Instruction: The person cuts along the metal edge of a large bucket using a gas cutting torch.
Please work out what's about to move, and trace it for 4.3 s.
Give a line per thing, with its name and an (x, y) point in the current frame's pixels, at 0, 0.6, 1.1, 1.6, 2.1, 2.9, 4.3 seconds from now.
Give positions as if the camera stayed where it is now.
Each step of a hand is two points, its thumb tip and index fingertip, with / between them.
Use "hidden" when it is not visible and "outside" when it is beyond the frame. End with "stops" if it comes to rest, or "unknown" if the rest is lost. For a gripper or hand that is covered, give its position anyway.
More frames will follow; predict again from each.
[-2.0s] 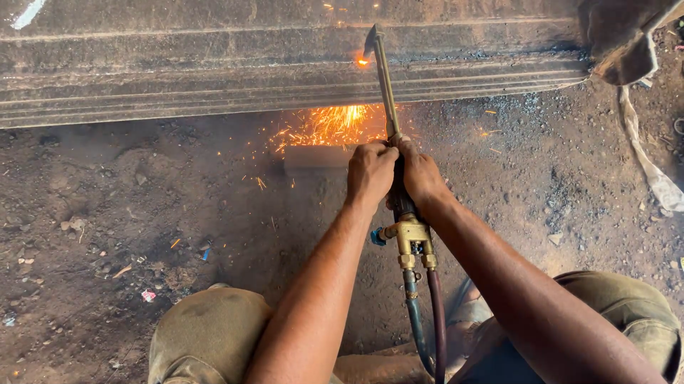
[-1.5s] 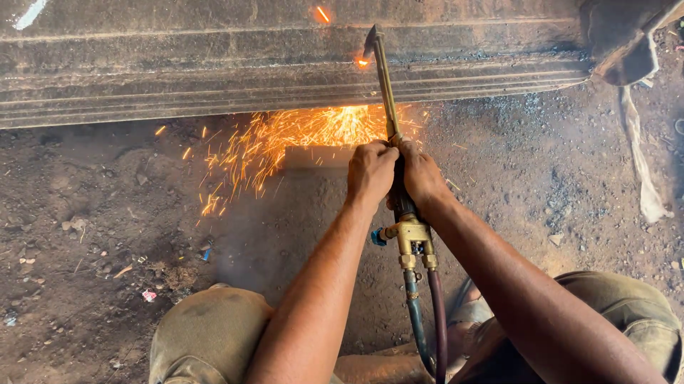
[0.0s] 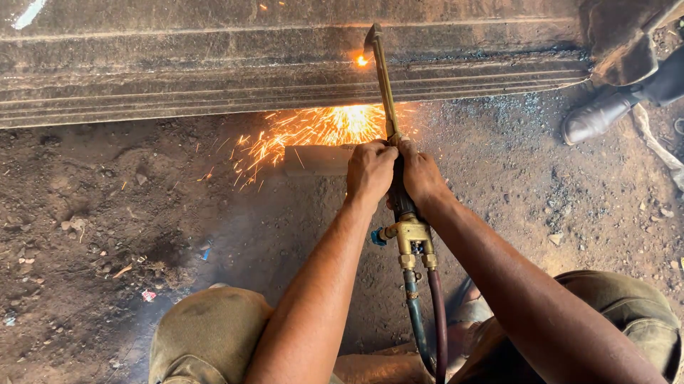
brass gas cutting torch: (399, 172) (397, 172) (398, 172) (398, 172) (398, 170) (399, 173) (412, 239)
left hand: (393, 151)/(393, 158) (393, 150)/(391, 154) (393, 150)/(393, 153) (393, 148)/(391, 153) (392, 148)/(394, 152) (393, 147)/(392, 151) (409, 213)/(402, 229)
right hand: (407, 138)/(391, 168) (407, 140)/(391, 167) (406, 139)/(388, 168) (405, 139)/(387, 166) (404, 138)/(390, 169) (405, 138)/(388, 162) (416, 205)/(406, 222)

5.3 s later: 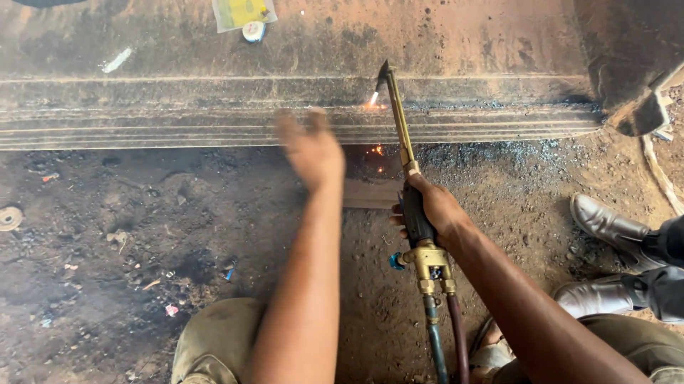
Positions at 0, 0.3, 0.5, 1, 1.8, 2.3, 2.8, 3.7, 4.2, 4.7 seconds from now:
brass gas cutting torch: (414, 201) (405, 204) (410, 200) (428, 182) (412, 187) (409, 187) (409, 191) (410, 190) stops
left hand: (321, 110)/(280, 111) (240, 111)/(213, 127) (269, 114)/(249, 130) (353, 136)/(338, 142) (391, 149)/(382, 169) (404, 162)/(403, 171) (403, 175)/(403, 176) (408, 172)/(408, 177) (407, 167)/(406, 171) (407, 167)/(407, 168)
right hand: (415, 177)/(403, 196) (405, 180)/(392, 200) (411, 172)/(397, 192) (435, 151)/(418, 169) (417, 161)/(401, 179) (416, 160)/(398, 177) (414, 165)/(399, 185) (416, 161)/(400, 183) (415, 158)/(400, 178) (416, 158)/(401, 177)

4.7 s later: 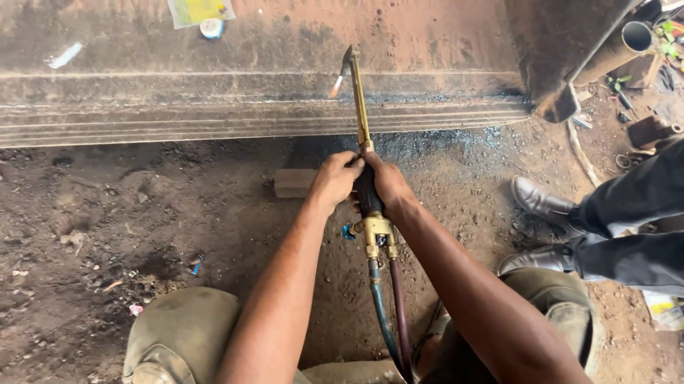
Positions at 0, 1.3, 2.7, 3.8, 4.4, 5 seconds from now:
left hand: (363, 161)/(364, 162) (348, 140)/(345, 160) (366, 176)/(369, 179) stops
right hand: (370, 152)/(357, 171) (375, 153)/(359, 171) (372, 163)/(362, 184) stops

